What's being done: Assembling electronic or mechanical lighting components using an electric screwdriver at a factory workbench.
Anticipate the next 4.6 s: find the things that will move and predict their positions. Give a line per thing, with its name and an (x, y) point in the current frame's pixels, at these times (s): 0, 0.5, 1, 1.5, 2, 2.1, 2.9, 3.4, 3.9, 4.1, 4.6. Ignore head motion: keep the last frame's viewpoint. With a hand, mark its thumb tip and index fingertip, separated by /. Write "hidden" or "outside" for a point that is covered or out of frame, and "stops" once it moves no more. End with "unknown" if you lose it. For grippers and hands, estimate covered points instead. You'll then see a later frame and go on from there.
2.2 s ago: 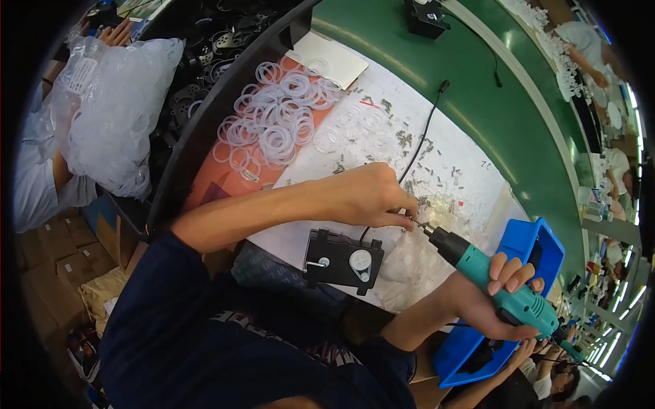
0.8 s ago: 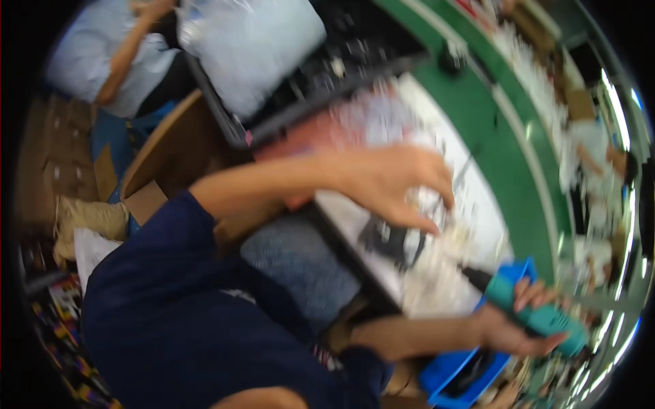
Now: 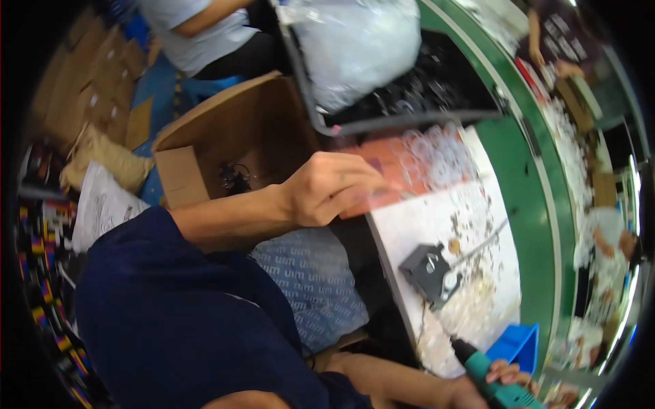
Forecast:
teal electric screwdriver: (495, 379) (494, 378) outside outside outside (466, 407) (509, 343) (511, 336) (524, 324) (513, 352) (542, 354)
round black perforated cover: hidden hidden (487, 88) (479, 195) (450, 293) (448, 292) (449, 293) (448, 294) (447, 292) stops
small metal screw: hidden hidden hidden (420, 365) (420, 357) (425, 350) hidden hidden hidden hidden hidden
left hand: (371, 182)/(388, 172) (444, 85)/(450, 83) (484, 98)/(488, 92) (435, 298)/(440, 291) (445, 284)/(454, 284) (448, 280)/(457, 283) (449, 294)/(450, 293) (448, 295)/(450, 293) (448, 292)/(452, 293) (466, 291)/(473, 289) (467, 222)/(471, 219)
right hand: outside/(534, 380) outside/(546, 371) outside/(510, 400) outside outside/(494, 400) outside/(503, 397) (539, 379)/(547, 330) (541, 363)/(546, 317) (544, 329)/(539, 299) (531, 398)/(548, 343) (561, 389)/(571, 348)

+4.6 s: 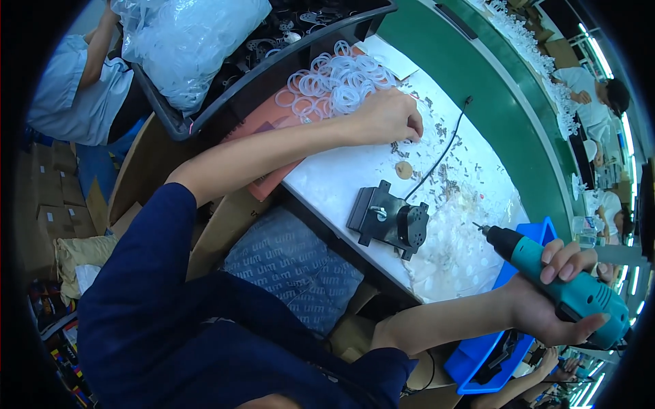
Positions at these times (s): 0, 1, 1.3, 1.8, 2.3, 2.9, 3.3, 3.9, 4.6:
teal electric screwdriver: (559, 280) (537, 235) (536, 236) (539, 245) (537, 241) (544, 238) (539, 252) outside outside
black motor housing with cable: (389, 220) (389, 220) (389, 220) (389, 220) (391, 226) (389, 225) (390, 222) (459, 179) (392, 383)
round black perforated cover: (413, 226) (413, 226) (413, 226) (413, 226) (411, 223) (409, 223) (410, 220) (497, 179) hidden
small metal screw: hidden (451, 177) (451, 178) (447, 215) (457, 229) hidden hidden hidden hidden
left hand: (413, 138)/(416, 133) (445, 175)/(455, 157) (445, 178)/(457, 160) (393, 250)/(430, 223) (379, 234)/(414, 236) (375, 234)/(408, 237) (377, 232)/(411, 235) (458, 196)/(466, 182) (388, 395)/(397, 385)
right hand: (595, 327)/(597, 263) (579, 303)/(580, 228) (579, 303)/(577, 231) (591, 270)/(576, 220) (577, 251)/(553, 204) (563, 241)/(538, 203) (548, 257)/(529, 215) outside outside

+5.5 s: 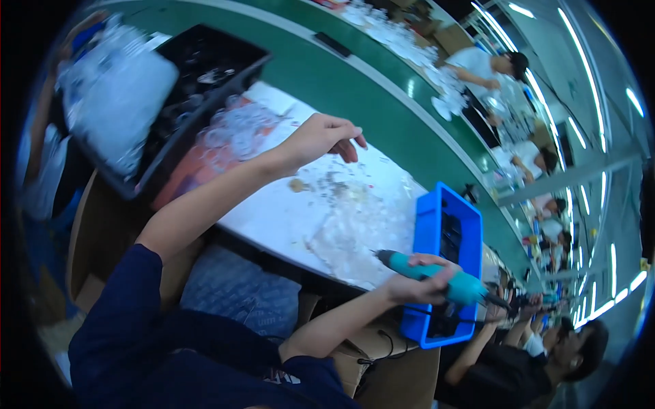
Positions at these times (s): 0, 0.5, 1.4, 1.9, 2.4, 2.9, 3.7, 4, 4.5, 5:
teal electric screwdriver: (435, 274) (423, 285) (421, 277) (417, 270) (411, 299) (357, 282) (302, 239) (302, 242) (366, 280) (359, 287)
black motor housing with cable: (470, 192) (466, 195) (290, 219) (289, 222) (289, 222) (289, 222) (274, 232) (276, 224) (284, 229) (284, 229)
thin translucent ring: hidden hidden hidden hidden (325, 169) (302, 227) hidden hidden (303, 228) (303, 228)
left hand: (358, 131)/(362, 149) (470, 197)/(463, 179) (277, 237)/(284, 172) (317, 153)/(320, 140) (321, 173)/(323, 167) (302, 208)/(304, 204) (313, 196)/(325, 167) (309, 197)/(328, 163) (217, 70)/(222, 65) (215, 78)/(217, 68)
right hand: (455, 266)/(447, 259) (424, 285)/(427, 276) (434, 271)/(433, 260) (425, 254)/(414, 254) (433, 284)/(420, 275) (342, 265)/(354, 253) (281, 243)/(305, 227) (285, 247)/(304, 230) (357, 266)/(370, 253) (349, 272)/(364, 259)

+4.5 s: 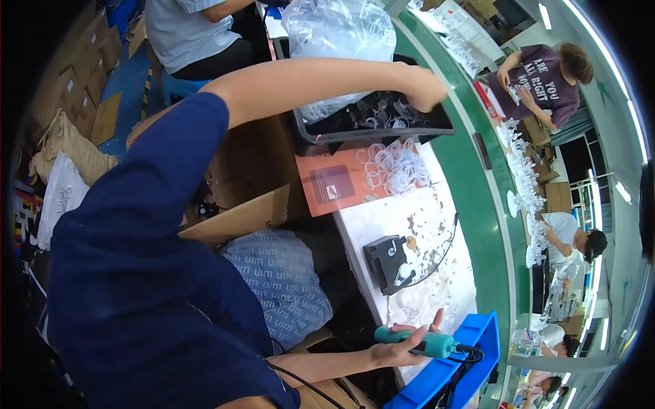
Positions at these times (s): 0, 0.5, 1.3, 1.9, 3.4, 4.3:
teal electric screwdriver: (418, 340) (406, 343) (395, 349) (393, 343) (497, 287) (490, 291)
round black perforated cover: hidden hidden (404, 277) (397, 275) (389, 280) (389, 280)
left hand: (418, 108)/(420, 107) (398, 107)/(404, 101) (403, 265)/(414, 279) (398, 275)/(406, 275) (435, 253)/(439, 248) (432, 264)/(451, 261)
right hand: (422, 325)/(432, 323) (411, 327)/(422, 325) (399, 334)/(409, 328) (396, 328)/(404, 323) (522, 291)/(518, 277) (518, 305)/(515, 281)

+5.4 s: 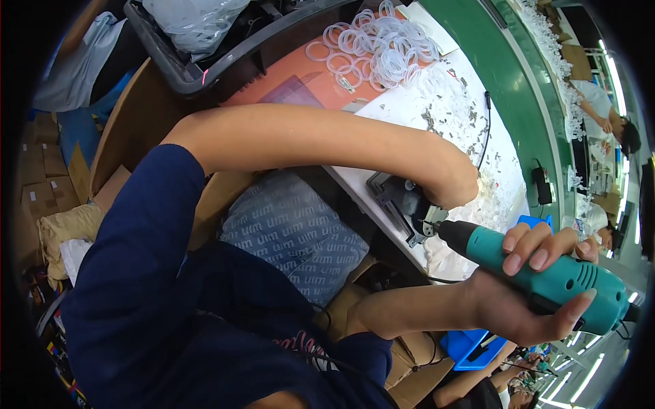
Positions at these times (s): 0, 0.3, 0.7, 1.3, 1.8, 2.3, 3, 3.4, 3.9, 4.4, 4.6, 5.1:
teal electric screwdriver: (537, 271) (534, 266) (529, 272) (562, 299) (557, 270) (556, 266) (566, 248) (565, 243) (557, 265) (549, 271) (552, 272) (554, 275)
small metal screw: hidden hidden hidden hidden (487, 189) (489, 194) (501, 244) hidden hidden hidden hidden hidden
left hand: (451, 204)/(439, 188) (455, 206)/(443, 191) (450, 198)/(442, 193) (482, 195)/(480, 167) (478, 206)/(476, 179) (490, 188)/(502, 166) (394, 222)/(435, 218) (395, 222)/(437, 222) (384, 216)/(439, 224) (387, 215)/(433, 220) (386, 215)/(433, 221) (388, 210)/(436, 216)
right hand: (585, 312)/(583, 240) (581, 313)/(581, 230) (569, 290)/(564, 233) (576, 378)/(602, 311) (588, 329)/(590, 278) (587, 318)/(591, 268) (589, 257)/(576, 209) (583, 243)/(567, 203) (566, 267)/(553, 228) (563, 277)/(547, 236) (562, 279)/(544, 234) (546, 298)/(555, 245)

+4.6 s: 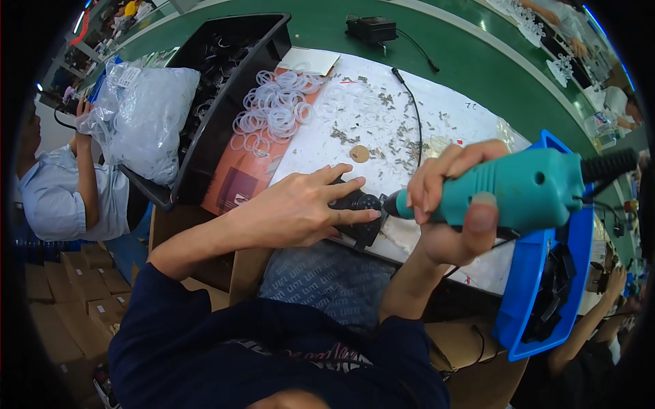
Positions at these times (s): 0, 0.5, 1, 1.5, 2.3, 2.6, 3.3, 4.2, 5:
teal electric screwdriver: (491, 194) (486, 198) outside (390, 375) (419, 350) (421, 350) (425, 352) (430, 334) (396, 225)
black motor housing with cable: (356, 215) (362, 212) (469, 398) hidden hidden hidden hidden hidden hidden
black motor housing with cable: (372, 30) (372, 30) (372, 30) (372, 30) (358, 97) (357, 209) (334, 240) (334, 240) hidden
round black perforated cover: (367, 208) (371, 209) (475, 408) hidden hidden hidden hidden hidden hidden
left hand: (333, 232)/(376, 217) (336, 227)/(379, 212) (464, 403)/(492, 393) (438, 58)/(447, 47) (361, 126)/(351, 70) (338, 211)/(347, 163) (278, 142)/(276, 131) (388, 208)/(383, 201) (380, 174)/(387, 162)
right hand: (492, 196)/(462, 157) (469, 238)/(471, 160) outside outside (450, 396)/(459, 363) unknown

